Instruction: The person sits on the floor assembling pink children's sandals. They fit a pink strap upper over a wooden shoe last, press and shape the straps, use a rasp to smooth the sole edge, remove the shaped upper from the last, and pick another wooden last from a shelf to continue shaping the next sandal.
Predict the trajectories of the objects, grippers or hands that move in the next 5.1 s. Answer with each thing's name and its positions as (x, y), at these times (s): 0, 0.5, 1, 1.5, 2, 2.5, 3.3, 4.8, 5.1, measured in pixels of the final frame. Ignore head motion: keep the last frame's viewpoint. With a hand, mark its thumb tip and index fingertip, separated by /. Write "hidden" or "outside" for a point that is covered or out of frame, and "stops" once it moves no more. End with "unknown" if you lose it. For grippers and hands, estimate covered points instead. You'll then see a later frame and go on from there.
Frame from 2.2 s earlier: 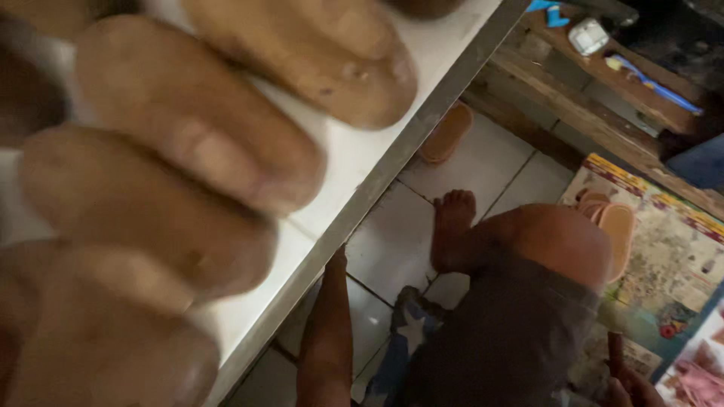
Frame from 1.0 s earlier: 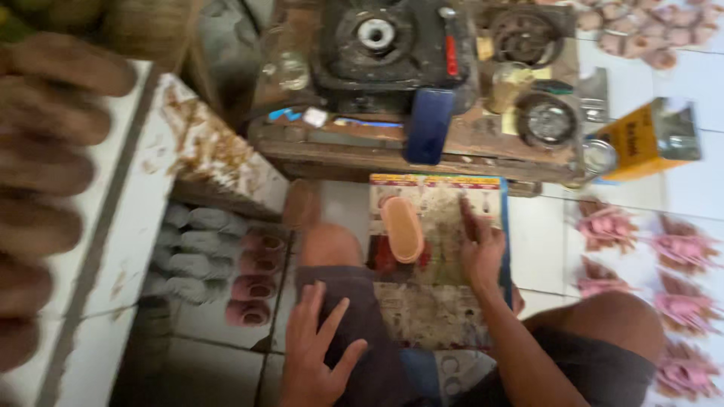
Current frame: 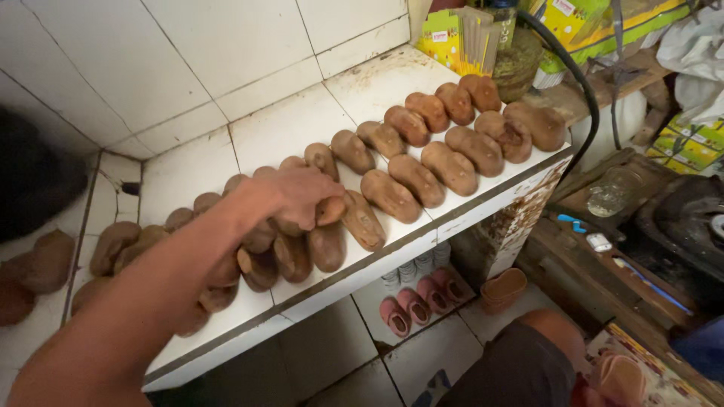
light wooden shoe last: (328, 209) (439, 367) outside outside outside outside outside outside outside
dark wooden shoe last: (259, 235) (271, 233) (428, 345) outside outside stops
tan sole with pink rim: (620, 382) (620, 382) (620, 382) (620, 382) (621, 400) outside outside outside outside
left hand: (307, 226)/(325, 211) (325, 200)/(297, 199) (395, 253)/(394, 217) outside (604, 387)/(626, 396) outside outside outside outside
right hand: (605, 372)/(618, 361) (452, 349)/(419, 340) outside outside outside outside outside outside outside

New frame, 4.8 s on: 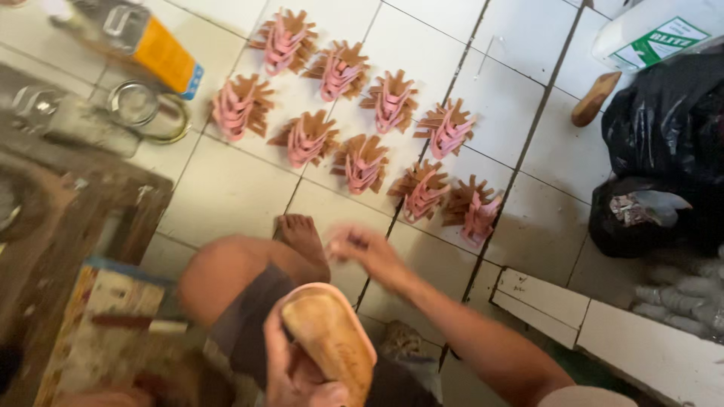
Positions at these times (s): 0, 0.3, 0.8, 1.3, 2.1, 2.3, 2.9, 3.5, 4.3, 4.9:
light wooden shoe last: (331, 343) (336, 322) (366, 310) (331, 337) outside outside (194, 319) (67, 390) outside outside
tan sole with pink rim: (345, 308) (335, 299) (361, 300) (312, 303) outside outside (124, 400) (62, 385) outside outside
stack of pink strap uppers: (447, 128) (447, 128) (456, 126) (333, 150) (130, 314) (104, 338) stops
single pink strap upper: hidden hidden hidden hidden hidden hidden (104, 324) (170, 319) (211, 352) (239, 374)
left hand: (346, 370)/(304, 291) (349, 325)/(307, 278) (363, 314)/(321, 274) (345, 378)/(299, 301) outside/(167, 395) outside/(160, 394) (229, 335)/(172, 289) outside/(37, 378) outside outside
right hand: (332, 244)/(328, 240) (418, 141)/(455, 108) (448, 113)/(456, 111) (384, 141)/(362, 138) (175, 276)/(174, 278) (184, 308)/(178, 285) (121, 324)/(107, 311) (158, 318)/(176, 308) (253, 400)/(234, 367) (252, 373)/(244, 354)

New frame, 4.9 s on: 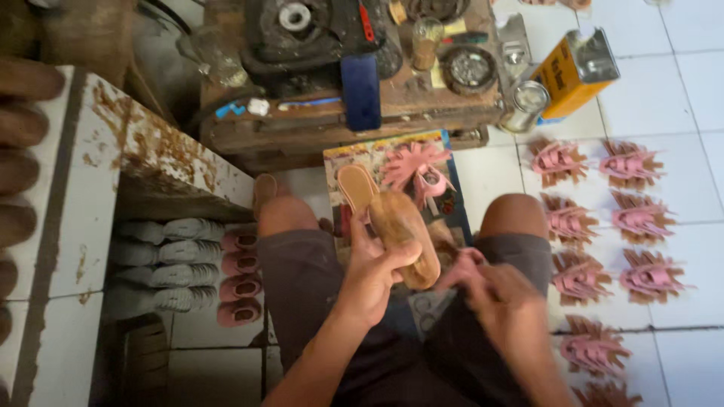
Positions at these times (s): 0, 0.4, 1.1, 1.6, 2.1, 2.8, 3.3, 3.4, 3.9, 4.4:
light wooden shoe last: (404, 237) (411, 262) (422, 304) (413, 327) (414, 373) outside outside outside (417, 404) (418, 406)
single pink strap upper: (462, 271) (406, 259) (414, 250) (421, 295) (417, 355) outside outside outside (418, 399) (421, 404)
left hand: (415, 251)/(380, 205) (420, 276)/(413, 230) (429, 303)/(433, 260) (431, 351)/(433, 284) (332, 402)/(346, 310) outside/(349, 387) outside/(418, 379) outside/(417, 391) outside/(410, 371) outside/(411, 381)
right hand: (472, 280)/(480, 267) (432, 314)/(439, 297) (431, 313)/(465, 288) (437, 303)/(431, 286) (436, 368)/(441, 369) outside/(419, 386) outside/(420, 385) outside/(416, 389) outside/(411, 389) outside/(410, 387)

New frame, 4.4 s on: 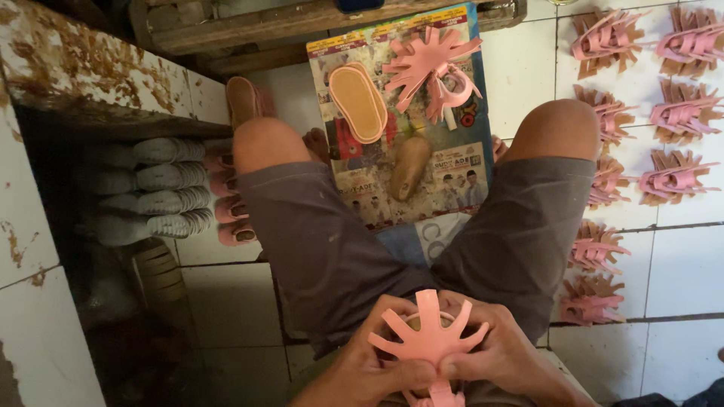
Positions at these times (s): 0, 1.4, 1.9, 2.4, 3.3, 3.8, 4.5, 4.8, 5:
light wooden shoe last: (428, 345) (393, 374) (369, 382) (426, 358) (476, 374) (425, 350) (458, 373) (468, 388) (475, 389)
single pink strap upper: (430, 343) (378, 360) (365, 384) (427, 352) (490, 357) (432, 317) (471, 356) (479, 379) (440, 402)
left hand: (426, 369)/(420, 319) (374, 378)/(352, 327) (338, 353)/(351, 332) (420, 365)/(421, 322) (436, 348)/(440, 352) (397, 308)/(414, 303) (424, 339)/(428, 347) (431, 358)/(437, 362) (444, 388)/(460, 360)
right hand: (441, 368)/(419, 322) (431, 359)/(426, 362) (422, 390)/(389, 343) (467, 382)/(435, 288) (516, 363)/(473, 314) (451, 321)/(430, 271) (503, 361)/(453, 324) (512, 394)/(470, 352) outside/(485, 389)

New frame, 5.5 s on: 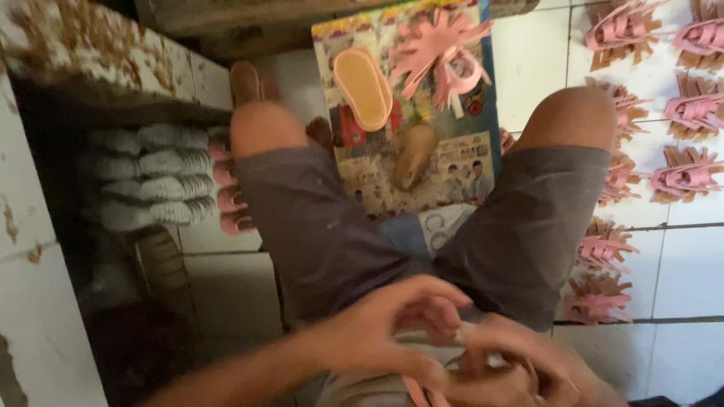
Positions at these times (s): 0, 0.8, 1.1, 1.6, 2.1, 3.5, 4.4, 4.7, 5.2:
light wooden shoe last: (498, 387) (425, 361) (435, 364) (436, 366) (434, 363) (405, 366) (419, 373) (420, 364) (424, 382)
single pink strap upper: (424, 391) (437, 354) (446, 362) (445, 366) (445, 366) (403, 363) (419, 375) (420, 364) (428, 382)
left hand: (437, 372)/(464, 313) (430, 354)/(429, 326) (437, 370)/(432, 337) (437, 386)/(428, 340) (436, 388)/(426, 345) (382, 373)/(383, 332) (398, 379)/(402, 348) (408, 371)/(414, 330) (421, 397)/(425, 346)
right hand: (516, 398)/(473, 334) (445, 312)/(453, 311) (433, 314)/(451, 325) (439, 318)/(449, 331) (454, 355)/(450, 325) (435, 337)/(432, 339) (449, 343)/(397, 292) (452, 333)/(449, 335) (443, 354)/(447, 357)

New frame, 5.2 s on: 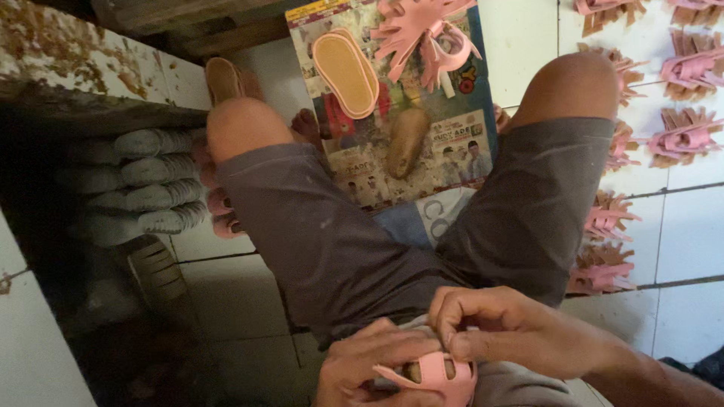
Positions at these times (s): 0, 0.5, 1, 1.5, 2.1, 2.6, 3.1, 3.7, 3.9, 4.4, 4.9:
light wooden shoe last: (436, 379) (445, 361) (474, 355) (478, 387) (464, 371) (453, 363) (442, 355) (428, 242) (434, 227) (425, 240) (423, 171)
single pink strap upper: (439, 379) (451, 361) (477, 354) (474, 384) (466, 371) (447, 401) (443, 354) (386, 211) (389, 205) (389, 225) (407, 157)
left hand: (433, 395)/(433, 341) (459, 364)/(429, 306) (442, 335)/(444, 339) (474, 369)/(526, 309) (437, 366)/(438, 354) (466, 381)/(504, 341) (419, 363)/(434, 340) (381, 221)/(403, 196) (390, 217)/(410, 204) (393, 239)/(390, 201) (435, 207)/(415, 189)
right hand: (453, 348)/(457, 350) (478, 353)/(450, 271) (509, 365)/(485, 319) (510, 377)/(494, 355) (489, 388)/(463, 279) (505, 401)/(486, 307) (455, 377)/(438, 283) (430, 297)/(466, 218) (438, 256)/(458, 209) (433, 279)/(450, 240) (478, 186)/(458, 170)

